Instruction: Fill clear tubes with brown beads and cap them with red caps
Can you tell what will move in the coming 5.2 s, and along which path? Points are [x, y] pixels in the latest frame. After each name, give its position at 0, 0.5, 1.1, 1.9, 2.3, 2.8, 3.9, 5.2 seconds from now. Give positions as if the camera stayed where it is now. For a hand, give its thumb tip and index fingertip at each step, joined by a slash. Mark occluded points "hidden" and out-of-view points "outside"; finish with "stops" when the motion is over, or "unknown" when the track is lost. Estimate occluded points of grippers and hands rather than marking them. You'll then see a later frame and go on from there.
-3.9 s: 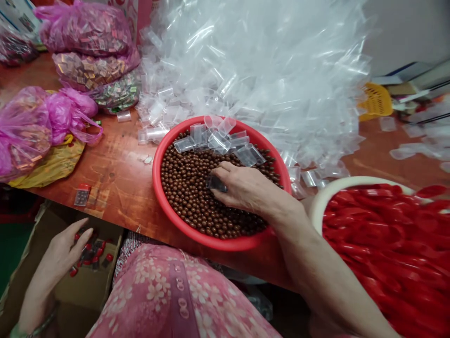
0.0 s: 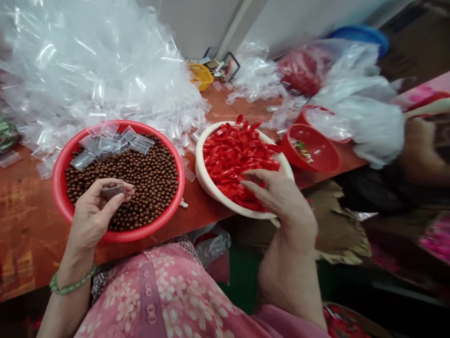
clear plastic tube: [112, 191] [112, 190] [112, 190] [112, 190] [112, 189] [113, 190] [103, 197] [107, 200]
red plastic cap: hidden hidden hidden [300, 185] [300, 185] [299, 188] [120, 192] [91, 189]
left hand: [124, 194]/[121, 184] [126, 192]/[121, 184] [124, 193]/[120, 184] [124, 193]/[120, 185] [126, 192]/[121, 185] [126, 192]/[122, 185] [118, 198]/[115, 191] [119, 201]/[120, 194]

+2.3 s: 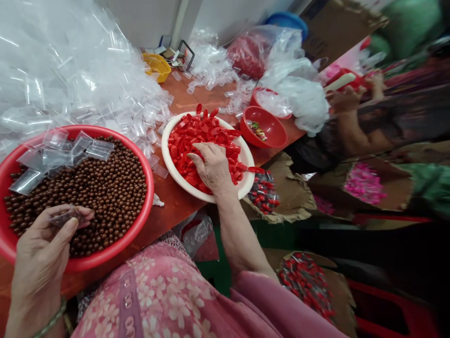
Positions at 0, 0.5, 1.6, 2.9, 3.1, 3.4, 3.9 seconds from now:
clear plastic tube: [64, 218] [66, 219] [56, 228] [61, 232] [55, 231] [61, 230] [63, 235]
red plastic cap: [255, 170] [258, 170] [73, 220] [22, 231] [35, 228] [26, 230] [34, 233]
left hand: [83, 217]/[77, 209] [83, 217]/[78, 209] [72, 226]/[73, 217] [72, 232]/[78, 219] [68, 231]/[75, 220] [71, 229]/[76, 223] [72, 234]/[77, 233]
right hand: [194, 151]/[193, 148] [253, 171]/[256, 171] [86, 203]/[94, 205] [49, 222]/[36, 219] [61, 218]/[45, 219] [55, 218]/[41, 218] [60, 227]/[52, 223]

